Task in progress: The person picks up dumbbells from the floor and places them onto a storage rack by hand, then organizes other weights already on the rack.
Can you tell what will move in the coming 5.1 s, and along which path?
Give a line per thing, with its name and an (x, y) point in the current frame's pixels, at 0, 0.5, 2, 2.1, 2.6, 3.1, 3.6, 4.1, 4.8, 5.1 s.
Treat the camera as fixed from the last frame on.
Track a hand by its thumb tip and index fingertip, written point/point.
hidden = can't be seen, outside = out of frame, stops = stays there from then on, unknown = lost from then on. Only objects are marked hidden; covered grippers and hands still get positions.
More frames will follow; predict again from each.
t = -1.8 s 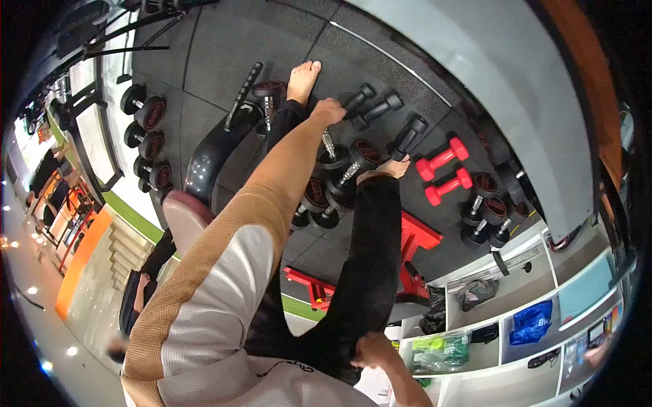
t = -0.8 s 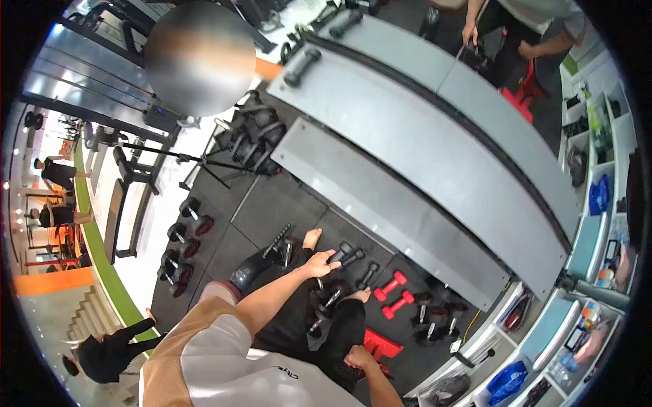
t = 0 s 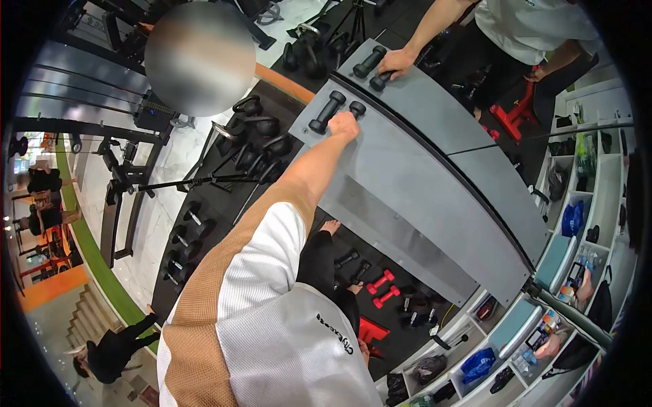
black hex dumbbell: (346, 258) (346, 258) (346, 258) (346, 258) (347, 259) (347, 261) (358, 283) (374, 165) (373, 144) (363, 141)
left hand: (351, 125)/(349, 124) (348, 125)/(344, 124) (303, 342)/(297, 342) (302, 329)/(296, 329) (347, 261)/(344, 258) (349, 263)/(347, 256) (361, 287)/(357, 280) (382, 171)/(371, 164) (381, 147)/(370, 135) (360, 252)/(363, 246)

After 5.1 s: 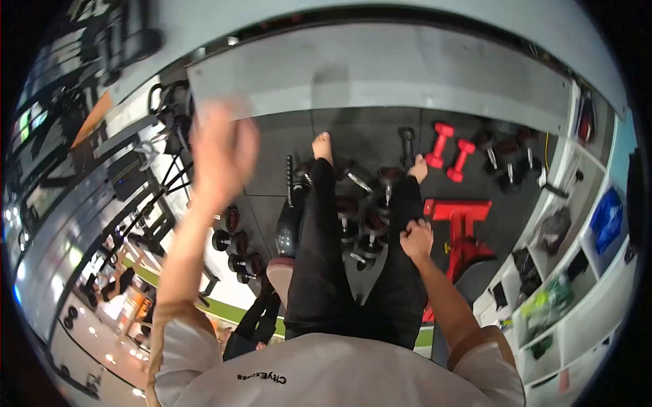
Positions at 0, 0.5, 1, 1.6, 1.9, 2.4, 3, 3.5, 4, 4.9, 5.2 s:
black hex dumbbell: (407, 147) (407, 147) (405, 147) (377, 192) (244, 67) outside outside outside stops
left hand: (261, 151)/(254, 136) (332, 242)/(312, 218) (332, 239)/(310, 218) (322, 241)/(300, 223) (311, 242)/(291, 224) (303, 238)/(285, 222) (308, 227)/(290, 213) (311, 230)/(293, 206) (339, 255)/(316, 236) (366, 318)/(367, 315) (392, 313)/(396, 313)
right hand: (408, 231)/(412, 231) (410, 153)/(415, 153) (407, 142)/(415, 151) (367, 189)/(374, 180) (223, 71)/(250, 69) outside (145, 19)/outside (367, 248)/(375, 246) (422, 309)/(424, 310) (523, 269)/(523, 275) (517, 244)/(508, 226)

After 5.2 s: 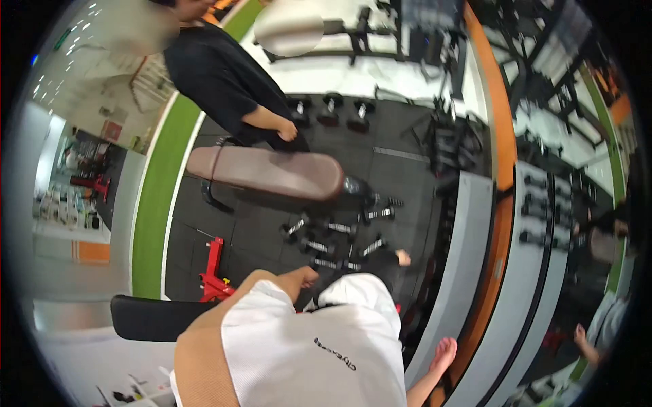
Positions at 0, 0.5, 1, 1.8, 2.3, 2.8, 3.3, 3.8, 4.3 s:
left hand: (314, 281)/(312, 284) (342, 252)/(339, 257) (324, 267)/(320, 271) (312, 287)/(317, 289) (325, 281)/(328, 281) (329, 287)/(329, 280) (333, 297)/(333, 299) (285, 317)/(285, 320) (325, 324)/(318, 315)
right hand: (451, 342)/(448, 339) (423, 340)/(416, 338) (424, 339)/(417, 337) (391, 360)/(388, 357) (386, 352)/(382, 350) (442, 341)/(437, 341) (421, 361)/(417, 360) (359, 368)/(358, 378) (344, 369)/(342, 374)

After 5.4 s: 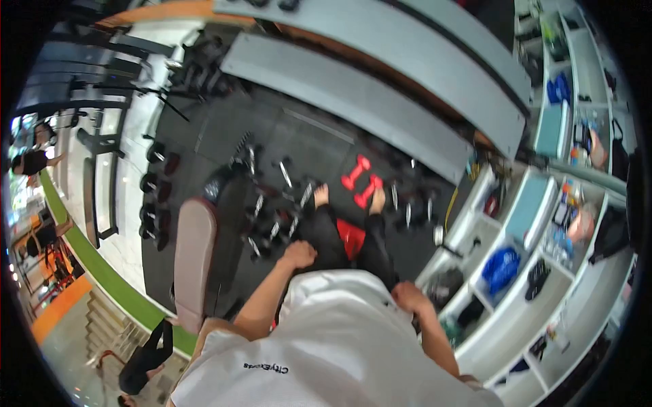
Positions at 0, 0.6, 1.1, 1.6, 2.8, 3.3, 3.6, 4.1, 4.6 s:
red dumbbell: (356, 172) (356, 172) (356, 172) (356, 172) (360, 170) (355, 178) (351, 186) (296, 232) (261, 258)
red dumbbell: (368, 191) (368, 191) (368, 191) (368, 191) (391, 199) (389, 199) (381, 200) (378, 227) (422, 203)
left hand: (315, 254)/(310, 255) (347, 266)/(341, 265) (336, 234)/(319, 227) (331, 236)/(315, 224) (360, 172)/(354, 165) (359, 177)/(353, 177) (352, 184)/(347, 180) (300, 232)/(296, 228) (269, 254)/(268, 250)
right hand: (395, 297)/(394, 297) (431, 282)/(430, 279) (385, 218)/(384, 221) (372, 187)/(371, 190) (389, 197)/(391, 192) (386, 194)/(388, 192) (378, 194)/(380, 193) (371, 223)/(371, 221) (416, 196)/(415, 196)

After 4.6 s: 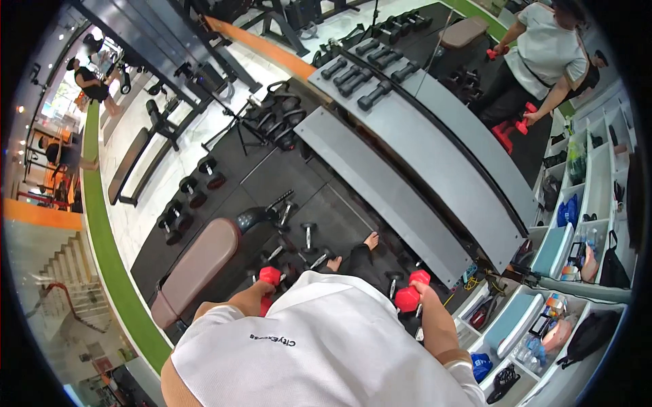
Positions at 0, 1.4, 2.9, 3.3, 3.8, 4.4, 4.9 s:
red dumbbell: (267, 289) (388, 107) (384, 106) (387, 102) (387, 98) (387, 93) (391, 91)
red dumbbell: (413, 291) (401, 245) (402, 112) stops
left hand: (275, 289)/(275, 286) (395, 109)/(392, 108) (370, 87)/(369, 82) (389, 107)/(383, 102) stops
right hand: (409, 284)/(409, 284) (395, 243)/(396, 244) (399, 111)/(403, 113) (400, 113)/(403, 115) (400, 112)/(403, 113) (395, 110)/(398, 111) (401, 156)/(405, 158)

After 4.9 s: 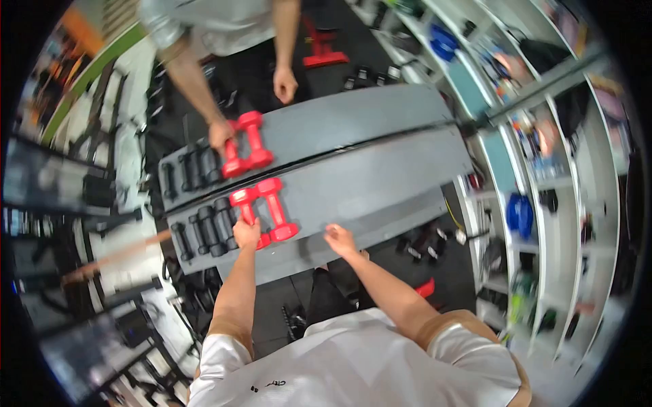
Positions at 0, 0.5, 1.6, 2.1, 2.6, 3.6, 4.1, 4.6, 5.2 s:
red dumbbell: (250, 217) (256, 222) hidden hidden hidden (383, 225) (383, 225) (383, 225) hidden
left hand: (257, 219)/(247, 217) (257, 228)/(243, 223) (438, 267)/(432, 266) (448, 277)/(443, 278) (446, 270)/(441, 274) (461, 256)/(457, 260) (480, 272)/(472, 275) (495, 316)/(495, 320) (476, 327)/(478, 333)
right hand: (327, 238)/(329, 231) (413, 350)/(410, 349) (434, 339)/(431, 338) (389, 359)/(386, 357) (418, 350)/(416, 347) (480, 330)/(476, 329) (513, 301)/(510, 300) (524, 285)/(521, 284) (511, 281)/(510, 279)

